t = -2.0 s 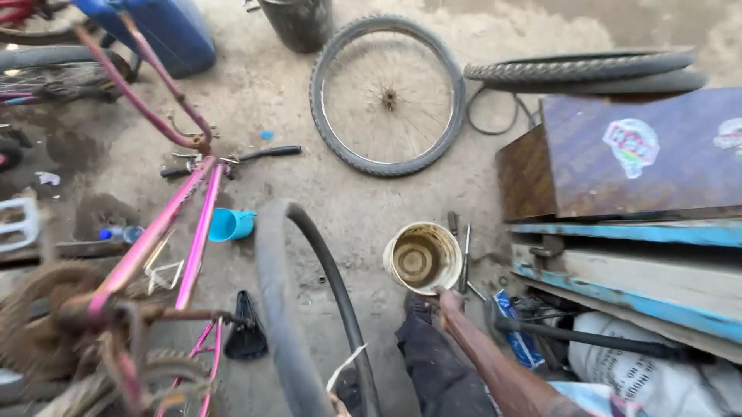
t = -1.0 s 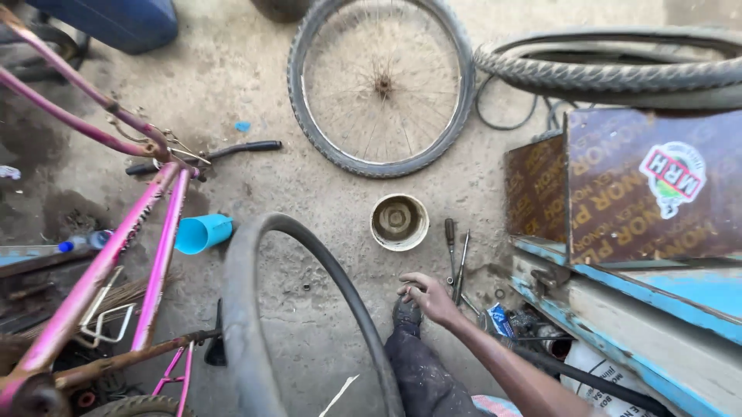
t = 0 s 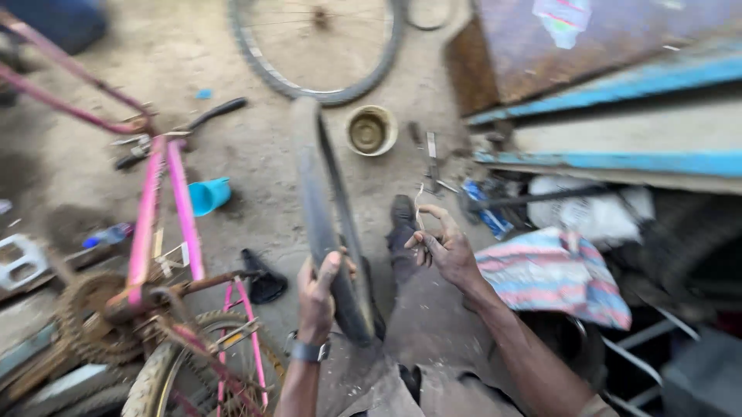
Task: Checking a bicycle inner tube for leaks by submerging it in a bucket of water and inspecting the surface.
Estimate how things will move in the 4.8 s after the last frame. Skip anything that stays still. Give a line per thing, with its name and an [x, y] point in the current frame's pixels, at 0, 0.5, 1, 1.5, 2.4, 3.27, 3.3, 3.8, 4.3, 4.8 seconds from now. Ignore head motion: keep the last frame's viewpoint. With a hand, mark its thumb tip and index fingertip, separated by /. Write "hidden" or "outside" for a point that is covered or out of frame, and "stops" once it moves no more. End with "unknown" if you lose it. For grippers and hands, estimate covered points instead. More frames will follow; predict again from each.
black bicycle inner tube: [321, 220] [246, 273] [219, 289] [205, 287] [245, 285] [421, 35] [384, 29] outside [401, 82] [381, 109]
thin white strip: [419, 214] [487, 364] [485, 383] hidden hidden hidden hidden hidden hidden hidden
left hand: [335, 257]/[344, 254] [304, 327]/[314, 319] [283, 344]/[293, 334] [268, 334]/[279, 325] [285, 317]/[296, 304] outside outside [297, 146]/[275, 106] [334, 182]/[327, 149] [345, 166]/[338, 139]
right hand: [418, 232]/[420, 210] [493, 351]/[469, 353] [483, 365]/[480, 358] [460, 361]/[452, 356] [437, 407]/[449, 332] outside outside [513, 120]/[522, 99] [447, 138]/[456, 121] [405, 145]/[415, 133]

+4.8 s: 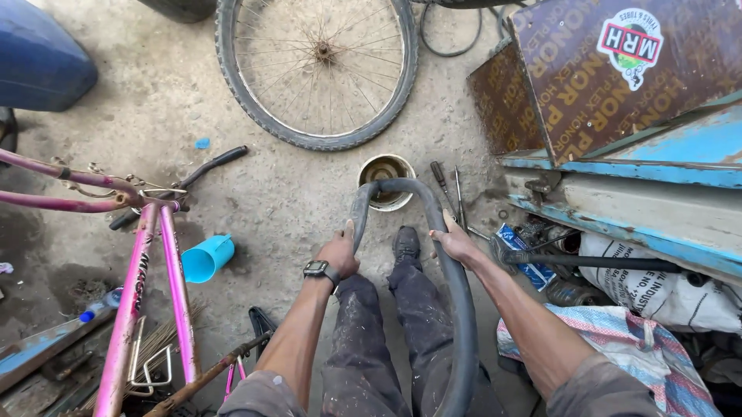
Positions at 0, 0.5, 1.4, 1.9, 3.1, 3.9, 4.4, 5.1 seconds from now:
black bicycle inner tube: [400, 185] [396, 175] [362, 209] [361, 205] [358, 206] [348, 211] [343, 206] [353, 217]
left hand: [356, 260]/[348, 222] [331, 275]/[321, 237] [354, 262]/[342, 233] [348, 259]/[337, 232] [340, 265]/[328, 244] [329, 280]/[314, 254] [329, 274]/[313, 246] [349, 298]/[327, 264]
right hand: [431, 234]/[444, 212] [417, 218]/[428, 202] [423, 217]/[430, 219] [419, 216]/[428, 212] [413, 213]/[420, 209] [407, 216]/[422, 193] [455, 289]/[467, 261] [425, 242]/[444, 214]

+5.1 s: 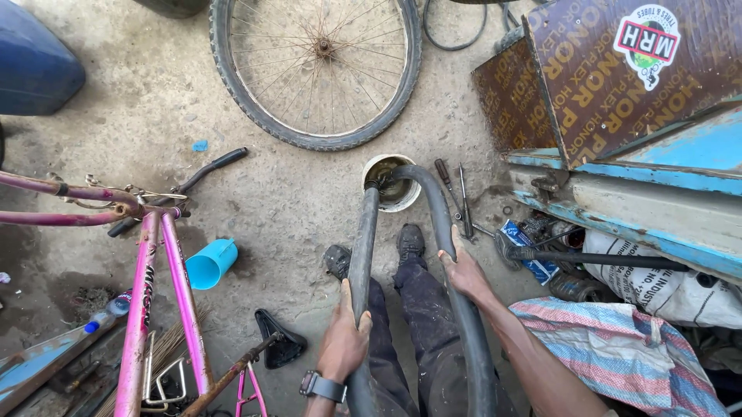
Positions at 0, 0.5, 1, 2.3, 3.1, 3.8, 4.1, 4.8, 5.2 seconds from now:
black bicycle inner tube: [366, 228] [356, 227] [351, 226] [357, 228] [370, 234] [373, 229] [371, 233] [381, 242] [375, 231]
left hand: [367, 314]/[342, 278] [367, 335]/[332, 305] [345, 276]/[330, 255] [361, 276]/[333, 252] [371, 313]/[348, 288] [379, 255]/[360, 242] [379, 271]/[360, 255] [391, 286]/[368, 263] [385, 252]/[365, 240]
right hand: [439, 251]/[458, 221] [426, 243]/[438, 217] [435, 231]/[443, 212] [420, 217]/[431, 194] [426, 235]/[436, 215] [410, 234]/[421, 231] [406, 236]/[418, 237] [418, 220]/[430, 201] [413, 217]/[422, 215]

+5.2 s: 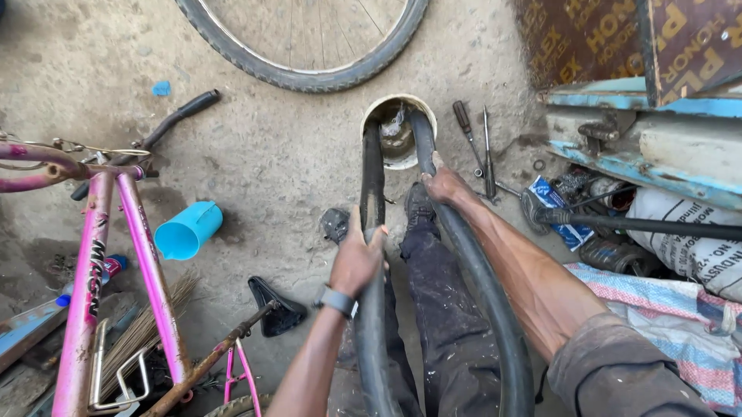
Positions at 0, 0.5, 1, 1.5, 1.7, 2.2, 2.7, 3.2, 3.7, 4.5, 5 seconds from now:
black bicycle inner tube: [372, 197] [368, 196] [368, 197] [352, 204] [360, 204] [368, 202] [368, 200] [358, 195] [374, 193] stops
left hand: [382, 229]/[357, 211] [372, 224]/[355, 212] [370, 235]/[353, 220] [350, 255]/[333, 236] [353, 256]/[337, 235] [365, 256]/[345, 232] [370, 257]/[349, 232] [369, 235]/[342, 216] [379, 249]/[357, 224] [393, 269]/[362, 238] [384, 271]/[356, 242]
right hand: [422, 178]/[434, 174] [420, 180]/[433, 173] [421, 176]/[434, 164] [410, 175]/[422, 161] [408, 175]/[422, 159] [411, 174]/[423, 159] [409, 173]/[422, 160] [423, 212]/[426, 227] [429, 222]/[442, 193] [424, 206]/[438, 172] [424, 206]/[438, 174]

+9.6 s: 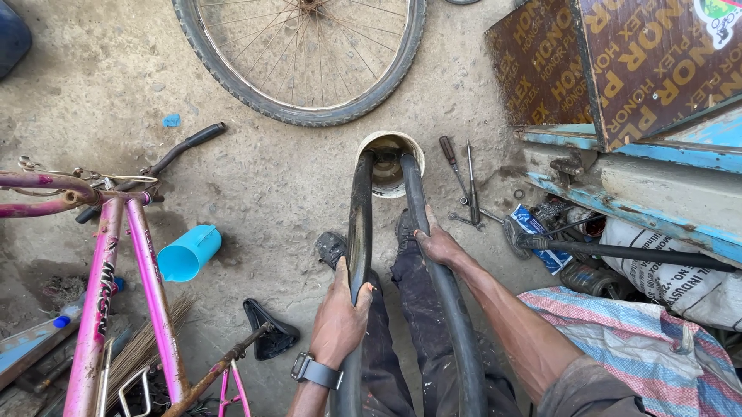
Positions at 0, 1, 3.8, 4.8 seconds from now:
black bicycle inner tube: [361, 225] [352, 176] outside outside
left hand: [366, 286]/[341, 259] [291, 269]/[290, 251] outside outside
right hand: [417, 232]/[430, 203] [481, 281]/[494, 245] outside outside

